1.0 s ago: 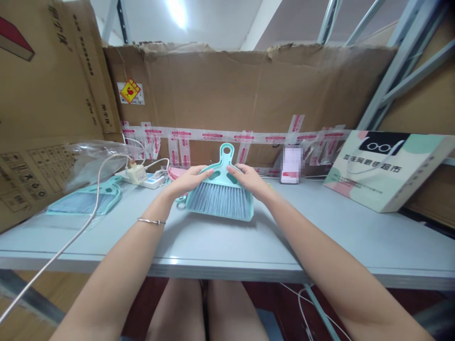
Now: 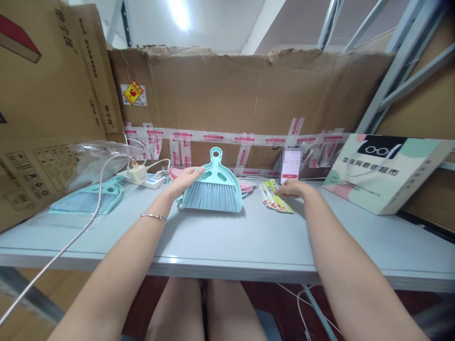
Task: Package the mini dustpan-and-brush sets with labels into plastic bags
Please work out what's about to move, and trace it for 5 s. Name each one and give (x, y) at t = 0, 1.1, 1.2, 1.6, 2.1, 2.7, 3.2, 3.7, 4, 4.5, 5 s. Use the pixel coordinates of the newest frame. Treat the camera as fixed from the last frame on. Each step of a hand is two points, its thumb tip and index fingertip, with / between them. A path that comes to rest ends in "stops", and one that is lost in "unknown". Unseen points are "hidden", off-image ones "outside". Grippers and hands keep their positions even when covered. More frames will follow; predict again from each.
teal dustpan and brush set: (213, 186) (213, 169) (213, 168) (213, 167) (212, 166) (217, 169) (215, 174) (212, 181) (213, 183) (238, 187) (243, 186)
yellow-green paper label: (275, 194) (214, 175) (214, 174) (216, 174) (214, 171) (219, 172) (218, 175) (217, 183) (219, 183) (244, 187) (248, 185)
clear plastic bag: (102, 159) (102, 159) (102, 159) (102, 159) (102, 159) (102, 159) (102, 159) (107, 161) (109, 162) (192, 159) (177, 173)
left hand: (207, 168)/(208, 171) (197, 156)/(200, 162) (196, 155)/(199, 161) (212, 171)/(204, 162) (211, 171)/(202, 164) (215, 172)/(210, 163) (137, 137)/(138, 136) unknown
right hand: (274, 194)/(281, 192) (217, 176)/(222, 183) (218, 174)/(223, 182) (217, 172)/(224, 179) (218, 173)/(222, 177) (219, 171)/(223, 168) (219, 175)/(221, 170) (219, 181)/(222, 176) (222, 180)/(223, 175) (244, 186)/(246, 181) (249, 184)/(251, 180)

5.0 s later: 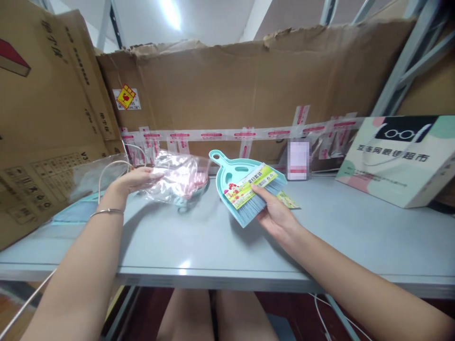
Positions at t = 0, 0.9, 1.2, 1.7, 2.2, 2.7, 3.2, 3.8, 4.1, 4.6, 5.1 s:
teal dustpan and brush set: (245, 187) (248, 184) (241, 185) (229, 209) (228, 207) (235, 193) (239, 189) (237, 186) (232, 191) (225, 189) (219, 187)
yellow-green paper label: (250, 186) (253, 185) (253, 188) (234, 207) (233, 207) (241, 194) (245, 190) (240, 189) (233, 194) (224, 189) (220, 186)
clear plastic bag: (174, 177) (175, 166) (172, 178) (167, 196) (194, 194) (215, 159) (224, 160) (223, 164) (224, 168) (222, 175) (218, 176)
left hand: (166, 176)/(166, 176) (165, 162)/(166, 163) unknown
right hand: (251, 185)/(254, 179) (253, 183)/(255, 177) (249, 186)/(248, 178) (235, 202)/(233, 197) (234, 201)/(231, 196) (242, 190)/(243, 186) (245, 188)/(247, 183) (248, 185)/(251, 182) (249, 188)/(246, 185) (239, 184)/(239, 185) (241, 196)/(238, 189)

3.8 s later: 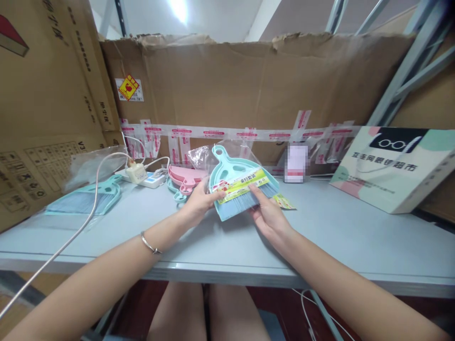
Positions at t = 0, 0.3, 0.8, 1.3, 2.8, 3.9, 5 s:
teal dustpan and brush set: (238, 184) (233, 189) (225, 186) (219, 184) (223, 178) (226, 185) (227, 198)
yellow-green paper label: (240, 187) (233, 191) (224, 186) (221, 183) (225, 181) (227, 186) (229, 189)
clear plastic bag: (226, 161) (226, 166) (223, 172) (219, 173) (222, 174) (224, 183) (227, 200)
left hand: (231, 194)/(222, 176) (220, 196)/(220, 180) (213, 186)/(212, 181) (207, 185)/(208, 181) (207, 185)/(207, 182) (205, 192)/(197, 197) (210, 204)/(199, 205)
right hand: (249, 184)/(251, 181) (249, 186)/(246, 184) (239, 182)/(239, 183) (241, 194)/(238, 187) (244, 192)/(242, 187) (247, 188)/(249, 184) (244, 193)/(251, 189)

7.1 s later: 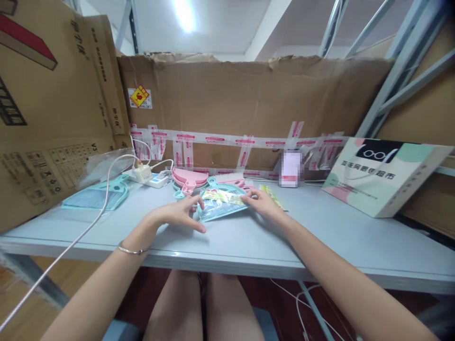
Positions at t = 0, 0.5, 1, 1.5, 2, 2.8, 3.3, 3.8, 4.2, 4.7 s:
teal dustpan and brush set: (222, 201) (229, 178) (231, 167) (224, 179) (222, 186) (265, 191) (319, 197) stops
yellow-green paper label: (223, 197) (230, 177) (233, 169) (222, 182) (221, 190) (264, 193) (318, 196) stops
clear plastic bag: (222, 203) (229, 180) (231, 170) (224, 180) (222, 188) (262, 192) (318, 199) stops
left hand: (203, 231)/(202, 212) (210, 199)/(206, 198) (201, 185)/(195, 187) (203, 186)/(190, 169) (208, 197)/(209, 193) (210, 191)/(207, 194) (208, 194)/(208, 190) (182, 160)/(180, 168) (198, 191)/(190, 188) (186, 174)/(185, 174)
right hand: (240, 196)/(249, 201) (257, 180)/(261, 188) (261, 184)/(267, 193) (235, 192)/(236, 182) (236, 192)/(235, 182) unknown

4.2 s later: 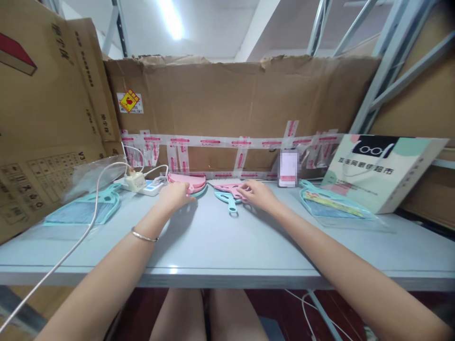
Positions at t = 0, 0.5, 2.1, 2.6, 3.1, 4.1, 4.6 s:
pink dustpan: (188, 182) (189, 184) (195, 173) (197, 176) (220, 195) (226, 208) (222, 208)
pink brush with white bristles: (232, 189) (233, 190) hidden (261, 174) (223, 201) (226, 210) (222, 205)
left hand: (195, 198)/(187, 194) (182, 180)/(181, 180) (186, 171)/(184, 166) (192, 173)/(193, 168) (213, 188)/(218, 182) (216, 204)/(219, 194) (214, 196)/(215, 199)

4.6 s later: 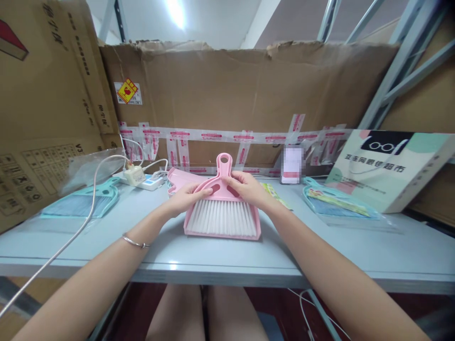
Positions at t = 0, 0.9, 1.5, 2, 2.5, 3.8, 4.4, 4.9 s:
pink dustpan: (223, 203) (223, 208) (223, 208) (218, 190) (213, 182) (212, 182) (207, 172) (209, 171)
pink brush with white bristles: (223, 200) (223, 204) (224, 205) (218, 191) (213, 183) (212, 183) (208, 173) (210, 172)
yellow-green paper label: (277, 196) (277, 196) (277, 196) (277, 196) (277, 196) (280, 153) (214, 179) (216, 179)
left hand: (214, 191)/(216, 194) (217, 194)/(217, 194) (216, 195)/(216, 197) (207, 195)/(210, 181) (203, 187)/(203, 171) (203, 186)/(203, 174) (200, 177)/(196, 168) (203, 177)/(198, 169)
right hand: (220, 176)/(227, 187) (219, 171)/(221, 181) (221, 173)/(222, 179) (224, 186)/(225, 180) (267, 180)/(274, 182) (272, 156)/(272, 164) (212, 181)/(215, 191) (211, 179)/(216, 191)

